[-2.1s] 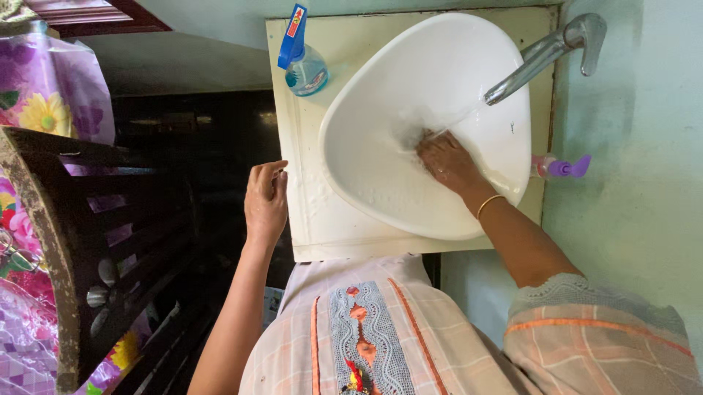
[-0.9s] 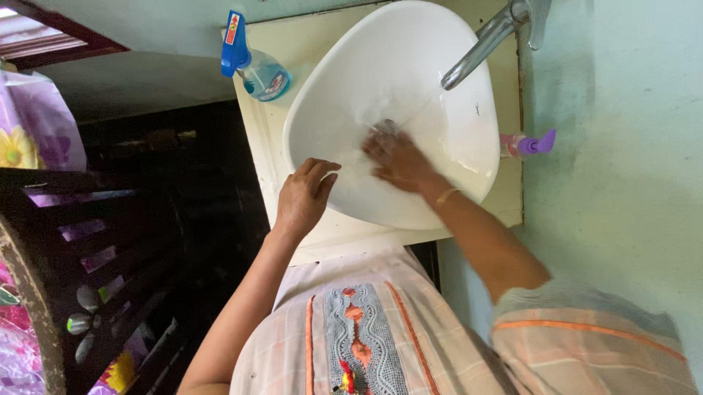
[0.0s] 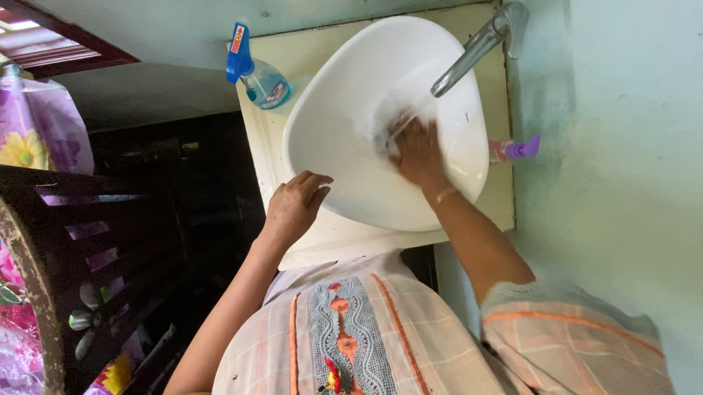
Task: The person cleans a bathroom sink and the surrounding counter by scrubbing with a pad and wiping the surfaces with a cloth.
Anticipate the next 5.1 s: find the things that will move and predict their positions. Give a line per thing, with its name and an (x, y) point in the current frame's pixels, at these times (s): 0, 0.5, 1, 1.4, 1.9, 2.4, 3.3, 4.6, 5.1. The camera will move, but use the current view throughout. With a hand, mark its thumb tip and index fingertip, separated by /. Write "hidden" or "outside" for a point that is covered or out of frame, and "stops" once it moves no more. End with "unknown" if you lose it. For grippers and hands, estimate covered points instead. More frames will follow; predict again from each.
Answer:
left hand: (327, 190)/(329, 183) (327, 194)/(329, 186) (322, 195)/(325, 187) (261, 164)/(267, 158) (240, 167)/(246, 162) (261, 163)/(268, 160) (295, 158)/(301, 155) (322, 186)/(323, 180) (314, 194)/(314, 186)
right hand: (389, 157)/(396, 125) (385, 149)/(394, 112) (401, 137)/(398, 110) (375, 222)/(363, 197) (330, 83)/(325, 60) (361, 169)/(357, 142) (381, 172)/(387, 137) (383, 162)/(377, 149) (389, 145)/(388, 146)

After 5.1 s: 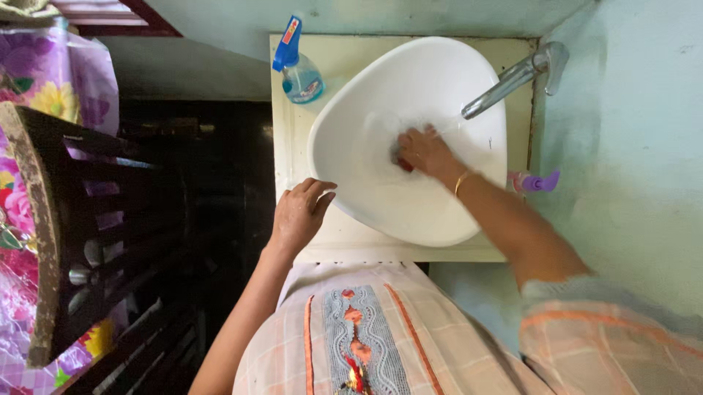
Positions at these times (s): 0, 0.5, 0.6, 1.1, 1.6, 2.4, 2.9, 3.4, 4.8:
dark red scrub pad: (404, 163) (431, 133) hidden hidden hidden (404, 176) hidden hidden hidden
left hand: (332, 196)/(333, 188) (322, 193)/(322, 185) (323, 187)/(324, 180) (334, 200)/(333, 190) (339, 197)/(339, 187) (345, 192)/(344, 183) (388, 153)/(385, 154) (466, 102)/(476, 103) (376, 187)/(373, 183)
right hand: (406, 160)/(405, 160) (429, 145)/(431, 142) (420, 143)/(419, 141) (415, 159)/(408, 157) (396, 147)/(395, 143) (414, 172)/(410, 170) (361, 159)/(362, 134) (461, 164)/(461, 134) (321, 181)/(324, 177)

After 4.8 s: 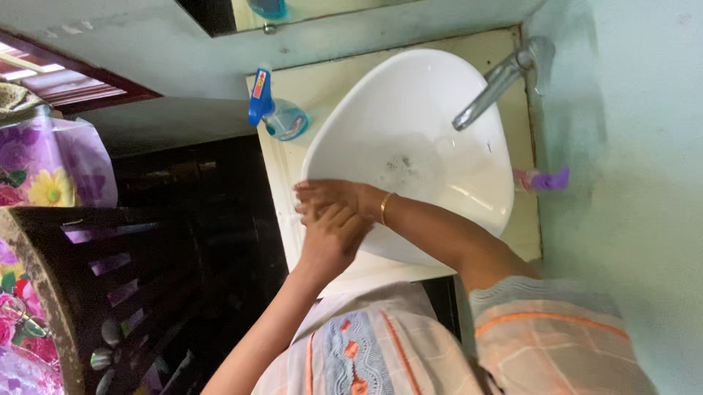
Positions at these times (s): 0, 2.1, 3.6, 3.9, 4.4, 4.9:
dark red scrub pad: hidden hidden (428, 159) (456, 174) (441, 208) (512, 230)
chrome faucet lever handle: (543, 66) (543, 66) (534, 59) (533, 58) (522, 59) (522, 59)
left hand: (370, 226)/(365, 223) (440, 161)/(438, 168) (515, 98)/(518, 94) (517, 98)/(533, 88) (363, 204)/(362, 190) (366, 210)/(363, 196)
right hand: (318, 219)/(320, 214) (416, 126)/(414, 100) (432, 149)/(425, 142) (465, 168)/(456, 164) (440, 210)/(444, 204) (521, 227)/(525, 219)

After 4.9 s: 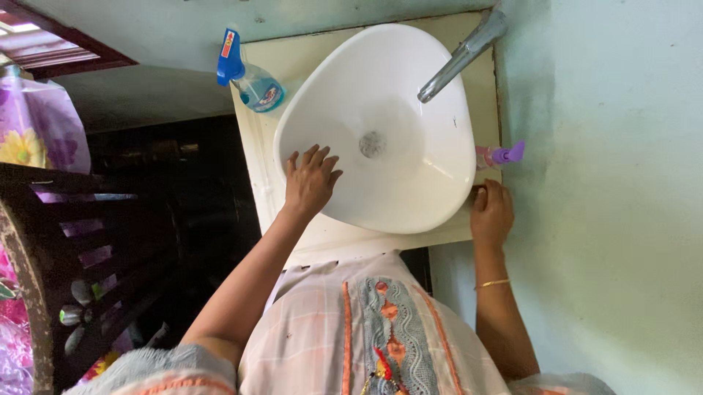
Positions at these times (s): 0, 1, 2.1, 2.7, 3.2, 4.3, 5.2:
right hand: (483, 189)/(486, 181) (379, 156)/(372, 150) (378, 158)/(373, 151) (379, 154)/(372, 149) (377, 153)/(371, 147) (380, 154)/(373, 150) (375, 156)/(365, 146)

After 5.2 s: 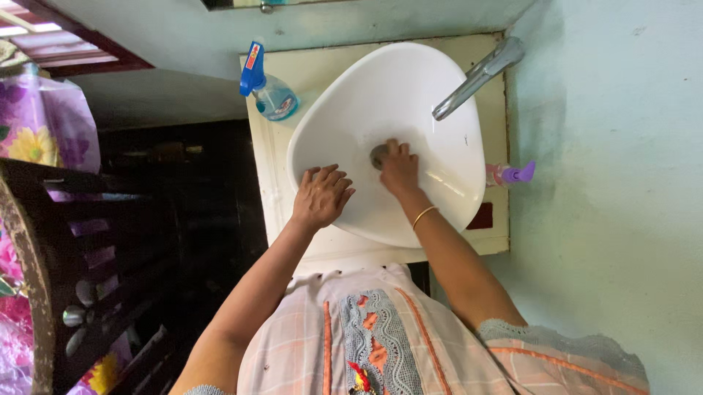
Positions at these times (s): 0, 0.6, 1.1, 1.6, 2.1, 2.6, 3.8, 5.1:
right hand: (389, 169)/(380, 158) (394, 164)/(391, 156) (394, 167)/(387, 158) (390, 165)/(385, 155) (390, 165)/(386, 159) (391, 165)/(385, 158) (395, 165)/(386, 158) (385, 131)/(383, 136)

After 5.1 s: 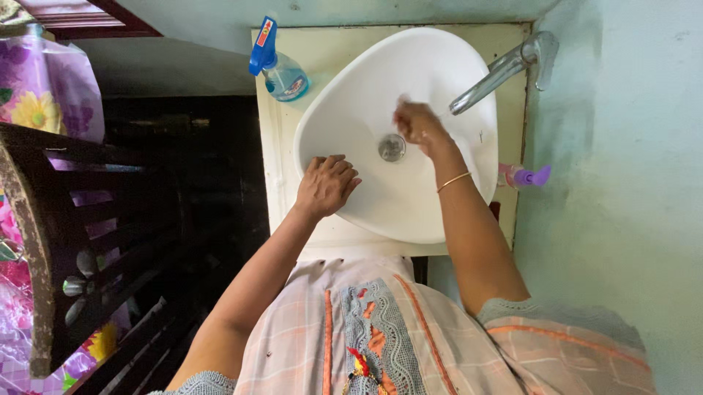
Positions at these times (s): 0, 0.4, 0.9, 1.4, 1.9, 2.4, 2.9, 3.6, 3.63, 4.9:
chrome faucet lever handle: (546, 61) (546, 61) (546, 61) (546, 61) (543, 54) (531, 47) stops
left hand: (358, 181)/(352, 176) (358, 181)/(353, 175) (372, 164)/(369, 164) (464, 131)/(471, 136) (390, 152)/(383, 144) (363, 191)/(355, 186) stops
right hand: (396, 122)/(394, 127) (397, 155)/(391, 152) (445, 88)/(429, 102) (449, 189)/(443, 177) (455, 108)/(482, 69) (396, 164)/(400, 147) (396, 162)/(393, 152) (401, 161)/(393, 149) (400, 164)/(392, 150) (372, 163)/(392, 135)

